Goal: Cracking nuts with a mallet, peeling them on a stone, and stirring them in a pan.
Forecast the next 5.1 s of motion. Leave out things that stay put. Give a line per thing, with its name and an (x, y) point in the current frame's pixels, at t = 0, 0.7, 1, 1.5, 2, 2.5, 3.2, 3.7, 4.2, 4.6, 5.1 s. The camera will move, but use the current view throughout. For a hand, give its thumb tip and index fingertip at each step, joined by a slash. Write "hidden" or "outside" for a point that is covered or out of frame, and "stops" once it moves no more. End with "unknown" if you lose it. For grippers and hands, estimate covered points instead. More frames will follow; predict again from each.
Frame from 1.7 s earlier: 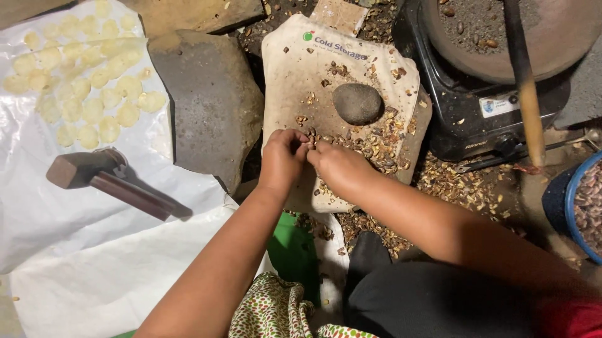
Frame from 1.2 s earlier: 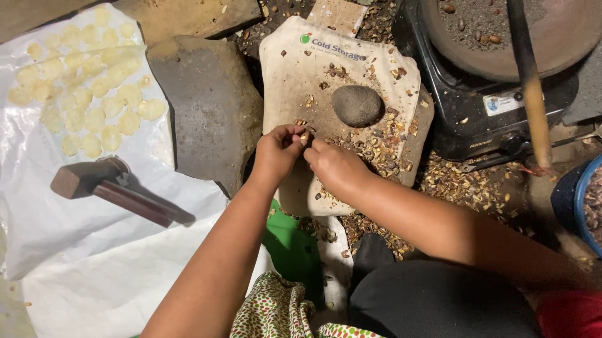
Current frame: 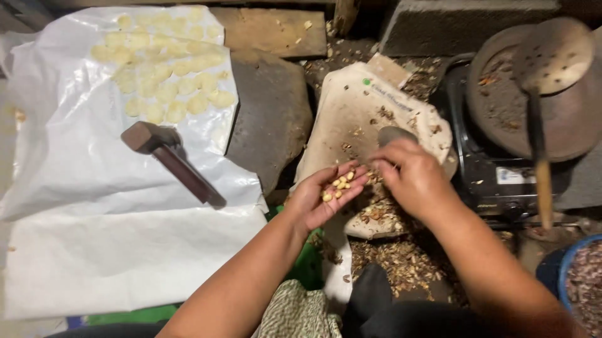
wooden-handled mallet: (162, 153) (162, 153) (162, 153) (172, 151) outside (97, 87) (103, 90) outside (67, 90) (78, 97) outside
handful of peeled nuts: (340, 185) (331, 171) hidden hidden hidden hidden hidden hidden hidden hidden hidden
left hand: (335, 166)/(354, 161) (336, 151)/(346, 161) (57, 58)/(85, 56) (103, 130)/(106, 124) (117, 105)/(112, 104) (77, 129)/(76, 127) (85, 127)/(81, 124) (114, 122)/(101, 121) (87, 136)/(83, 126) (85, 135)/(78, 130) (88, 126)/(84, 129)
right hand: (380, 166)/(372, 158) (400, 175)/(399, 154) (215, 145)/(221, 141) (163, 163)/(182, 151) outside (84, 102)/(113, 89) (98, 101)/(118, 89) outside (56, 101)/(78, 102) (76, 118)/(93, 109) outside

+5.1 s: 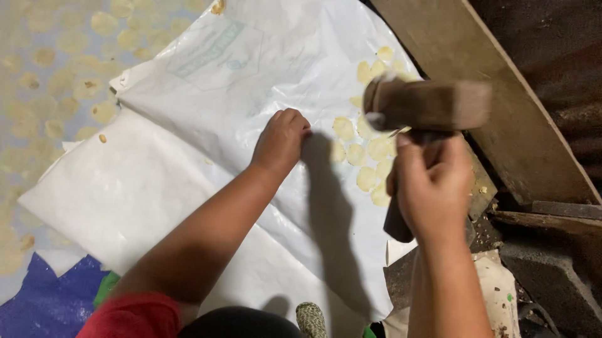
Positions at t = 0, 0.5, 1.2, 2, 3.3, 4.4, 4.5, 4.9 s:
wooden-handled mallet: (425, 122) (334, 126) (330, 125) (370, 247) (411, 236) (447, 236) (407, 230) (382, 230)
white plastic sheet with flattened chips: (273, 103) (273, 103) (273, 103) (281, 118) (302, 138) (283, 134) (292, 130) (309, 120)
left hand: (310, 132)/(305, 132) (285, 135)/(292, 130) (289, 136)/(290, 117) (256, 144)/(269, 127) (376, 205)/(376, 196) (378, 165)/(375, 127) (380, 174)/(384, 132) (399, 147)/(395, 110)
right hand: (404, 139)/(410, 140) (326, 140)/(345, 140) (323, 143)/(342, 143) (359, 265)/(380, 254) (402, 250)/(425, 250) (433, 245)/(442, 246) (399, 248)/(415, 242) (378, 255)/(394, 239)

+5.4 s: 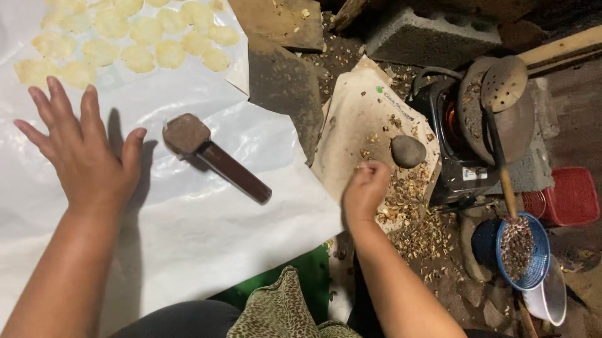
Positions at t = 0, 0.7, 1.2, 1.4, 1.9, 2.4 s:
wooden-handled mallet: (209, 153) (209, 153) (188, 144) (232, 140) (196, 65) (227, 65)
left hand: (141, 123)/(94, 84) (222, 174)/(254, 180) (100, 130)/(110, 127) (138, 103)/(147, 90) (162, 85)/(146, 64) (150, 127)/(127, 104)
right hand: (365, 169)/(362, 167) (236, 200)/(238, 191) (190, 164)/(209, 142) (224, 156)/(240, 137) (189, 82)/(215, 71) (218, 82)/(253, 66)

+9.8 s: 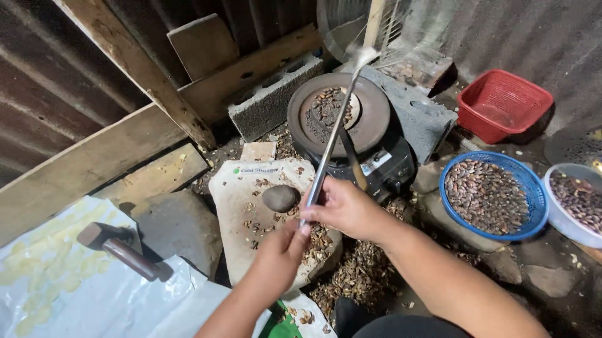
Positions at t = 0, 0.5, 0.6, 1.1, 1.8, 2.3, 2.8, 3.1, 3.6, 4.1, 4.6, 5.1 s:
perforated skimmer with wooden handle: (343, 134) (349, 134) (354, 133) (359, 123) (370, 111) (373, 115) (373, 115) (373, 112) (482, 174) stops
wire strainer with metal handle: (351, 86) (261, 133) (266, 134) (310, 142) (318, 148) (317, 148) (317, 148) (317, 148) (317, 148) (327, 142) (341, 137) (336, 129)
batch of roasted brown nuts: (330, 105) (334, 105) (337, 104) (338, 96) (325, 122) (324, 121) (324, 121) (324, 121) (324, 121) (320, 119) (319, 116) (324, 123)
left hand: (305, 226)/(312, 224) (263, 211)/(269, 222) (264, 206)/(270, 217) (305, 192)/(303, 203) (301, 228)/(289, 222) (262, 318)/(249, 288) (273, 331)/(264, 301) outside/(289, 306) outside/(289, 308) (251, 248)/(240, 226) (294, 275)/(307, 260) (295, 259)/(298, 253)
right hand: (311, 210)/(310, 202) (364, 167)/(356, 172) (371, 169)/(364, 169) (385, 171)/(382, 163) (381, 163)/(372, 161) (464, 191)/(459, 192) (429, 192)/(438, 192) (384, 175)/(384, 174) (438, 236)/(451, 232) (325, 192)/(331, 179) (366, 182)/(365, 166) (337, 126)/(340, 128)

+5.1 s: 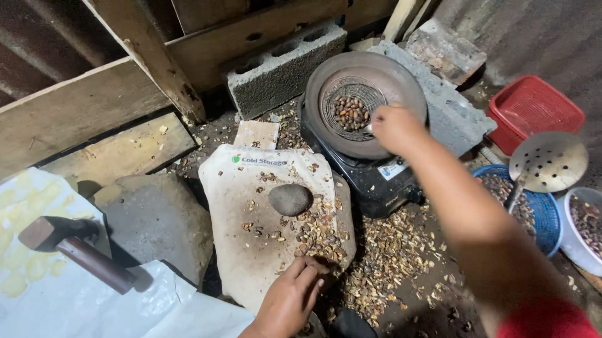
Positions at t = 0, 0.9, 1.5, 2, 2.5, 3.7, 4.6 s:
round grey stone: (291, 199) (291, 199) (287, 204) (323, 217) (290, 222) (283, 216) (287, 224)
wire strainer with metal handle: (365, 122) (390, 147) stops
left hand: (320, 284)/(323, 275) (254, 204)/(273, 196) (262, 242)/(269, 241) (282, 229)/(278, 225) (271, 234)/(269, 226) (268, 232)/(262, 227) (257, 241)/(251, 228)
right hand: (376, 122)/(378, 124) (311, 138)/(307, 143) (291, 221)/(272, 198) (312, 226)/(313, 202) (283, 235)/(279, 212) (278, 225)/(279, 205) (279, 241)/(274, 219)

